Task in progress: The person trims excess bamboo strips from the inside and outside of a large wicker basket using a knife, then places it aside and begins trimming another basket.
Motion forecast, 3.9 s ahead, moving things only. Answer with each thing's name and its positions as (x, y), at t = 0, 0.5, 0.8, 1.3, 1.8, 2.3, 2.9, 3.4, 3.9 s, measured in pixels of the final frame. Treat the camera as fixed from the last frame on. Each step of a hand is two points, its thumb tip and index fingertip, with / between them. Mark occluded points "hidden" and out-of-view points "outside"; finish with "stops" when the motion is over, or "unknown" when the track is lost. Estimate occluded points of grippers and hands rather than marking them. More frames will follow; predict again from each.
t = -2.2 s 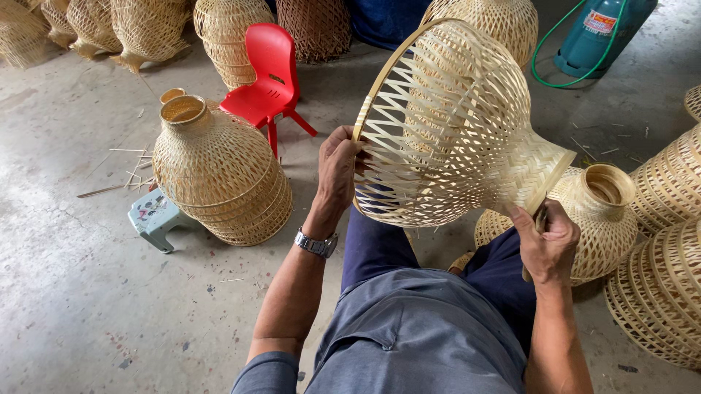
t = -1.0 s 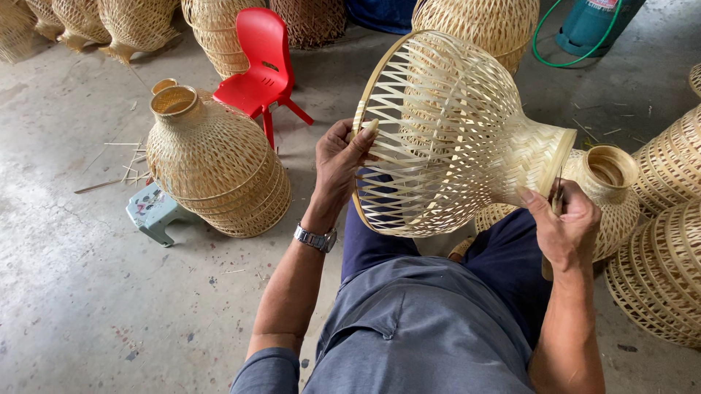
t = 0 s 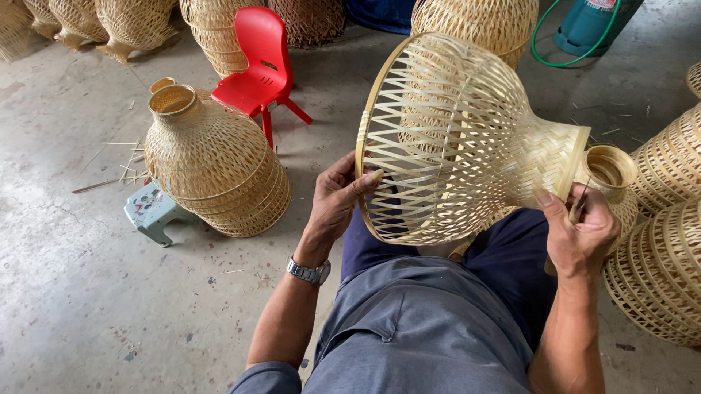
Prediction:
woven bamboo basket: (466, 142) (467, 128) (470, 120) (470, 111) (458, 117) (460, 111) (454, 126) (450, 130) (452, 132)
wooden-handled knife: (570, 219) (561, 230) (557, 226) (547, 228) (528, 222) (531, 227) (530, 233) (528, 232) (535, 232)
left hand: (374, 176)/(374, 148) (392, 173)/(369, 146) (361, 153)/(366, 141) (364, 161)/(365, 154) (336, 122)/(358, 118) (354, 143)/(362, 139) (360, 142)/(364, 127) (369, 140)/(367, 129) (359, 161)/(363, 129)
right hand: (542, 193)/(555, 195) (536, 199)/(548, 208) (536, 197)/(543, 211) (530, 193)/(535, 197) (502, 206)/(519, 222) (515, 196)/(517, 207) (513, 201)/(514, 203) (507, 200)/(509, 199) (516, 200)/(515, 203)

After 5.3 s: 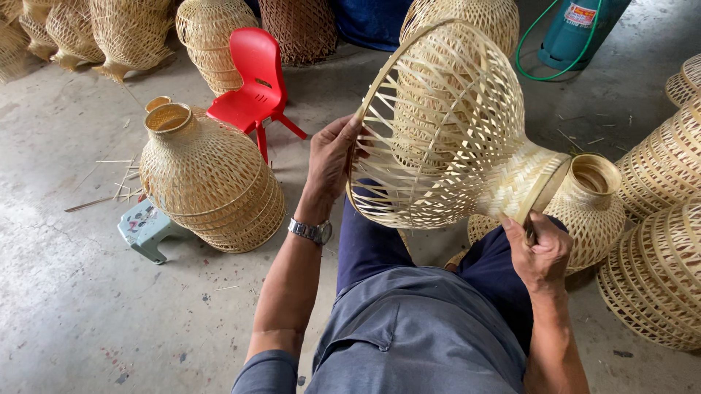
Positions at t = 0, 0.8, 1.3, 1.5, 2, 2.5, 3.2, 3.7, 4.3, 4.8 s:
woven bamboo basket: (449, 131) (446, 141) (444, 149) (448, 163) (444, 177) (449, 166) (430, 152) (432, 131) (434, 131) (429, 143)
wooden-handled knife: (530, 235) (528, 242) (540, 238) (545, 247) (547, 247) (548, 250) (516, 245) (509, 238) (512, 228) (509, 227)
left hand: (353, 120)/(366, 117) (353, 128)/(356, 122) (345, 138)/(358, 135) (354, 161)/(369, 158) (353, 183)/(366, 181) (358, 176)/(371, 165) (341, 176)/(341, 160) (327, 160)/(335, 152) (331, 155)/(338, 141) (341, 154)/(341, 145)
right hand: (505, 216)/(512, 214) (504, 225)/(509, 225) (511, 224)/(519, 223) (522, 222)/(524, 223) (521, 227)/(524, 222) (524, 232)/(527, 226) (496, 221)/(496, 219) (483, 223)/(498, 232) (487, 212)/(494, 224) (486, 213)/(490, 214)

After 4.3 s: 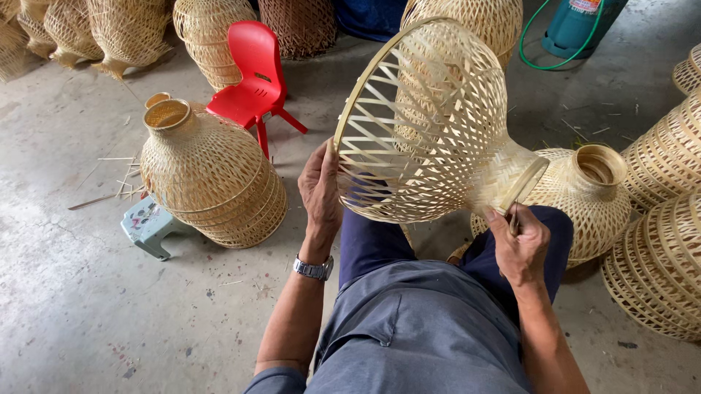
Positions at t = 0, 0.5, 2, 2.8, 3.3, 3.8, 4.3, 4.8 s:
woven bamboo basket: (433, 129) (429, 141) (458, 114) (517, 136) (516, 163) (476, 166) (416, 132) (392, 131)
wooden-handled knife: (514, 225) (511, 224) (553, 200) hidden hidden hidden hidden hidden
left hand: (330, 155)/(337, 141) (340, 154)/(340, 145) (341, 161)/(353, 147) (342, 170)/(347, 145) (401, 205)/(404, 178) (431, 172)/(462, 179) (379, 170)/(405, 170) (362, 184)/(386, 183)
right hand: (488, 210)/(496, 222) (487, 211)/(491, 212) (529, 170)/(530, 179) (536, 197)/(526, 188) (521, 197)/(512, 192) (515, 207)/(503, 199) (492, 211)/(483, 207) (564, 197)/(546, 189)

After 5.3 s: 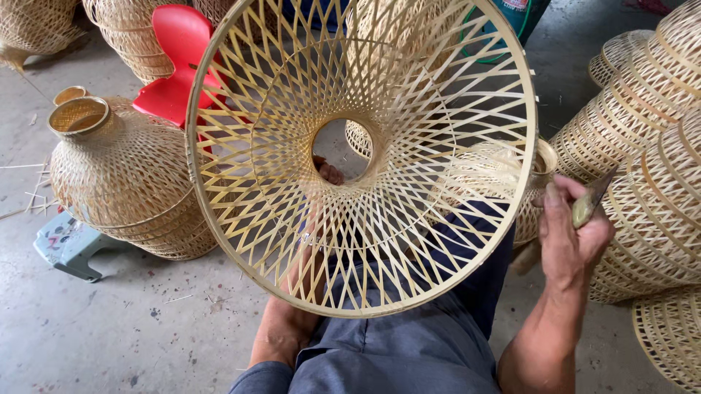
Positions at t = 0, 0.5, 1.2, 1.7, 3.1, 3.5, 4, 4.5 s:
woven bamboo basket: (357, 142) (376, 158) (392, 148) (387, 166) (347, 137) (379, 127) (410, 133) (407, 129)
wooden-handled knife: (580, 213) (490, 184) (489, 154) (485, 158) (595, 209) (585, 221) (572, 214) (555, 204)
left hand: (327, 179)/(351, 178) (318, 161)/(341, 158) (331, 171)/(352, 173) (333, 173)/(353, 176) (335, 170)/(352, 175) (343, 134)/(359, 140) (349, 149)/(362, 157) (340, 165)/(355, 166)
right hand: (551, 188)/(550, 178) (452, 153)/(439, 118) (453, 139)/(446, 113) (444, 129)/(434, 101) (552, 188)/(559, 172) (556, 190)/(557, 180) (551, 188)/(543, 185) (544, 175)/(531, 180)

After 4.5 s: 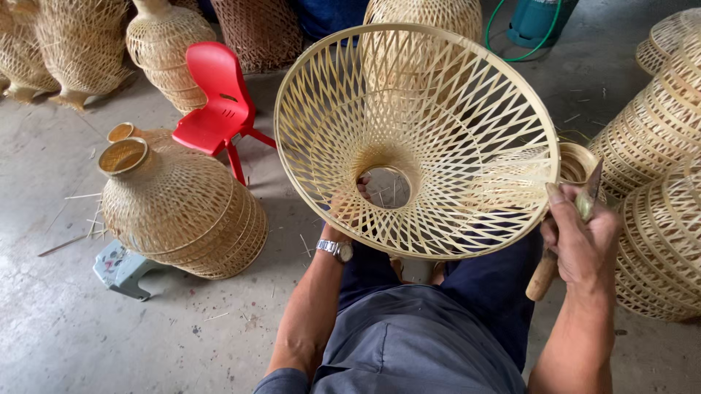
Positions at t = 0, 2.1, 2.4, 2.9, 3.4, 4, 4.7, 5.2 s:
woven bamboo basket: (414, 144) outside (398, 3) (404, 6) (421, 2) stops
woven bamboo basket: (537, 186) (537, 186) (537, 186) (537, 186) (537, 186) (506, 189) (508, 191) (515, 188)
wooden-handled knife: (570, 224) hidden hidden hidden hidden (527, 171) (530, 173) (537, 167)
left hand: (352, 179)/(367, 180) outside outside outside (429, 55)/(427, 38) (421, 21)/(444, 29) (420, 90)/(419, 85) (386, 198)/(384, 205)
right hand: (556, 194)/(544, 198) (497, 218)/(507, 221) (502, 213)/(513, 215) (517, 200)/(531, 199) (524, 178)/(541, 172) (516, 173)/(530, 174) (523, 175)/(534, 175) (539, 168)/(545, 169)

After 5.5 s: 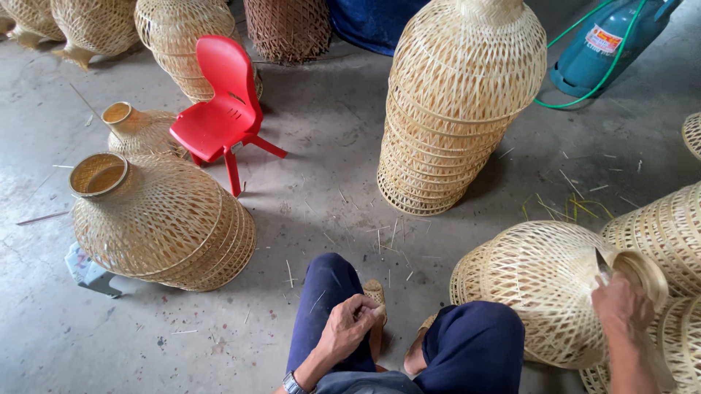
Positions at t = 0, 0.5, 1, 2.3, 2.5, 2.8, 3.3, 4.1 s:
woven bamboo basket: (564, 291) (561, 301) (624, 260) (511, 261) (489, 262) (469, 278) (483, 308) (475, 298)
wooden-handled knife: (607, 274) (616, 298) outside outside outside outside outside outside
left hand: (377, 310)/(374, 308) (421, 295)/(416, 296) (436, 278)/(433, 279) (332, 276)/(352, 269) (312, 282)/(335, 282) (303, 294)/(328, 288) (317, 316)/(343, 311) (317, 303)/(340, 293)
right hand: (593, 281)/(606, 283) (589, 295)/(616, 303) (692, 291)/outside (636, 387)/(640, 389) outside outside outside/(620, 384) outside

